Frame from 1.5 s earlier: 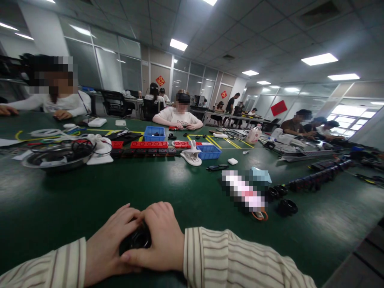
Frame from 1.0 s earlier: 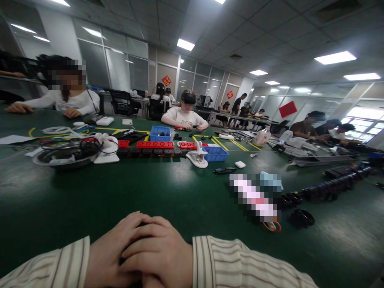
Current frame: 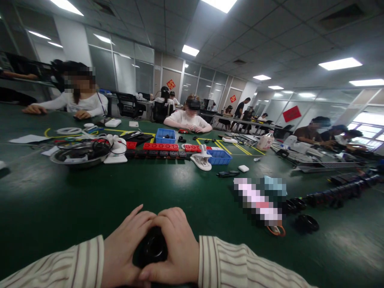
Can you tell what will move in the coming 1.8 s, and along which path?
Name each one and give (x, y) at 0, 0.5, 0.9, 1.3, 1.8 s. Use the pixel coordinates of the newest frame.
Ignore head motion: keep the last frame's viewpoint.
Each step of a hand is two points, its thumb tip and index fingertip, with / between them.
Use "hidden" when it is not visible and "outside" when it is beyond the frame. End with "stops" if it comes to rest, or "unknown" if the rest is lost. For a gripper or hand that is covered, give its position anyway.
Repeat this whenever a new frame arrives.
black round plastic part: (151, 247) (139, 253) (151, 246) (143, 253) (150, 248)
left hand: (152, 287)/(163, 228) (147, 267)/(163, 242) outside/(162, 228) (146, 267)/(162, 244) (153, 284)/(164, 230)
right hand: (140, 279)/(148, 230) (147, 277)/(135, 266) (134, 261)/(152, 231) (148, 260)/(139, 255) (141, 280)/(150, 233)

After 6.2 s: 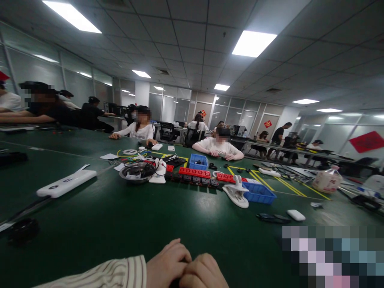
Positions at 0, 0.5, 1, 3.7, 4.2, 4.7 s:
black round plastic part: hidden hidden (177, 287) (190, 274) outside outside
left hand: outside/(189, 284) (187, 287)/(187, 285) outside/(197, 271) outside/(196, 268) outside/(192, 255) outside/(191, 277)

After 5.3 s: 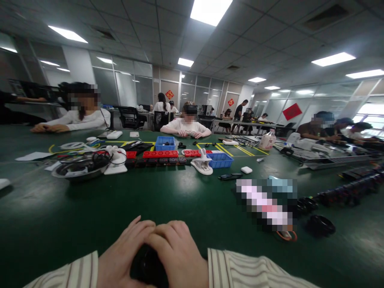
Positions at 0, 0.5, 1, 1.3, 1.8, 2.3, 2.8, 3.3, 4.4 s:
black round plastic part: (148, 266) (146, 267) (140, 261) (147, 265) (134, 272) (147, 269) (144, 272) (142, 274) (140, 276)
left hand: outside/(160, 234) (156, 286)/(161, 252) (150, 275)/(158, 240) outside/(159, 245) outside/(164, 250) outside/(157, 254) outside/(167, 245) outside/(155, 263) outside/(159, 259)
right hand: outside/(141, 242) outside/(142, 251) (140, 278)/(132, 267) outside/(147, 244) outside/(134, 287) outside/(147, 249) outside/(124, 282) outside/(141, 260) outside/(135, 265)

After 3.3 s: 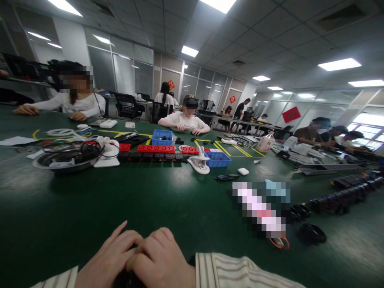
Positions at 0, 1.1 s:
right hand: outside/(128, 265) outside/(120, 273)

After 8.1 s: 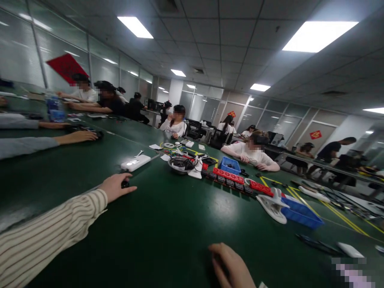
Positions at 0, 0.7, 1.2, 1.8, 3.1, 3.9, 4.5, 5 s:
black round plastic part: (124, 183) outside (226, 267) (229, 274) (228, 255) (233, 265) (224, 262) (237, 266)
left hand: (136, 186)/(132, 179) outside/(250, 269) outside/(230, 274) outside/(228, 276) (231, 273)/(227, 251) (227, 286)/(235, 253) (225, 285)/(233, 270) outside/(238, 259)
right hand: (215, 260)/(208, 254) outside/(240, 275) (221, 260)/(229, 268) outside/(229, 267) (220, 259)/(230, 247) (245, 281)/(232, 256) (240, 281)/(230, 272) (245, 276)/(234, 252)

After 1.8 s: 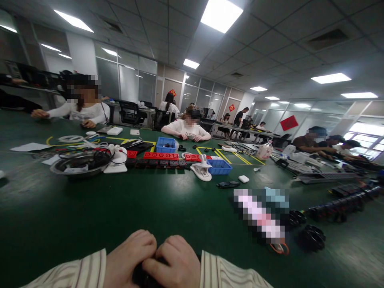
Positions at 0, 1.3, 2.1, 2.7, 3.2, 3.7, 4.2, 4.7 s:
black round plastic part: (146, 274) (148, 250) (147, 263) (137, 266) (151, 262) (136, 270) (147, 270) (146, 282)
left hand: outside/(150, 271) (153, 265)/(150, 243) (147, 285)/(159, 240) (145, 285)/(156, 260) outside/(160, 245) outside/(162, 249) (140, 287)/(156, 263) outside/(163, 241)
right hand: outside/(145, 266) (128, 269)/(152, 239) (146, 285)/(138, 260) (147, 283)/(138, 278) (139, 287)/(148, 247) outside (134, 286)/(146, 258) outside/(132, 270)

